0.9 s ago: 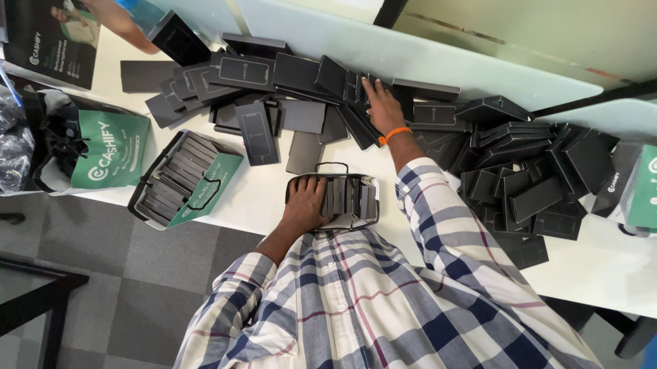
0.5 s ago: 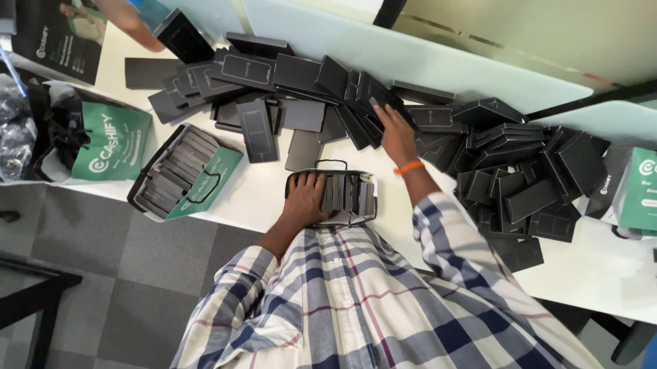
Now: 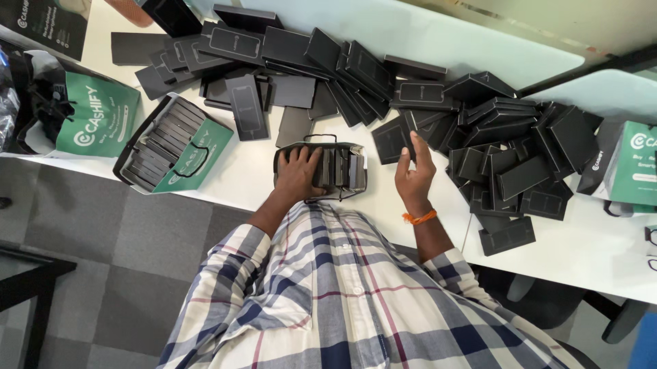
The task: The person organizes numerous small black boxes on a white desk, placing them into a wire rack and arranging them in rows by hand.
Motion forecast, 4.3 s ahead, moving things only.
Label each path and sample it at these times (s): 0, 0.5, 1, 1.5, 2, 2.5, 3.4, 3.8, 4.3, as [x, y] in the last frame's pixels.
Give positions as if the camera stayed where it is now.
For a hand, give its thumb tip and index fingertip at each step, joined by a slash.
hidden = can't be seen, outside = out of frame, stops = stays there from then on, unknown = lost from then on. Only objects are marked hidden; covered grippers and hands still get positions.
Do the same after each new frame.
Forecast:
small black box: [394, 137] [345, 164] [340, 157] [349, 146] [348, 145] [351, 147] [339, 150] [330, 151] [321, 158]
left hand: [323, 195]/[318, 148] [320, 185]/[321, 154] [319, 179]/[316, 156] [326, 177]/[317, 155] [326, 178]/[318, 154] [319, 182]/[315, 153] [323, 182]/[313, 149] [323, 194]/[314, 148] [321, 191]/[311, 143]
right hand: [405, 149]/[413, 132] [359, 171]/[363, 152] [354, 166]/[357, 148] [360, 154]/[370, 129] [361, 154]/[372, 130] [363, 154]/[373, 127] [345, 155]/[355, 127] [331, 159]/[341, 131] [321, 185]/[320, 160]

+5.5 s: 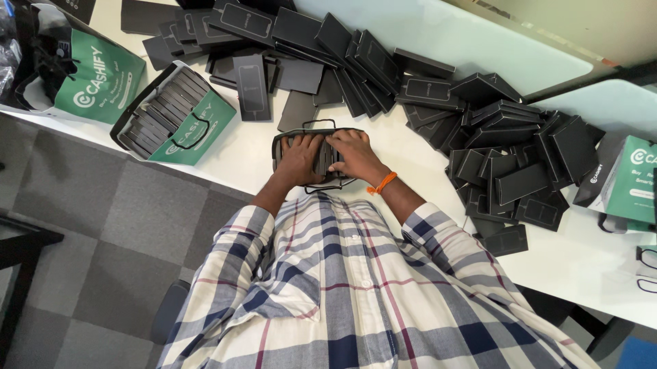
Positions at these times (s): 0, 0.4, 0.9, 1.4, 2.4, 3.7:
open paper bag of boxes with black handles: [320, 157] [320, 157] [320, 157] [320, 157] [319, 157] [228, 172]
left hand: [321, 181]/[320, 136] [323, 181]/[320, 134] [325, 181]/[325, 136] [335, 173]/[313, 132] [311, 168]/[299, 138] [175, 164]/[172, 161]
right hand: [331, 171]/[328, 138] [331, 179]/[327, 136] [339, 178]/[327, 133] [334, 166]/[333, 137] [349, 167]/[359, 156] [282, 163]/[287, 145]

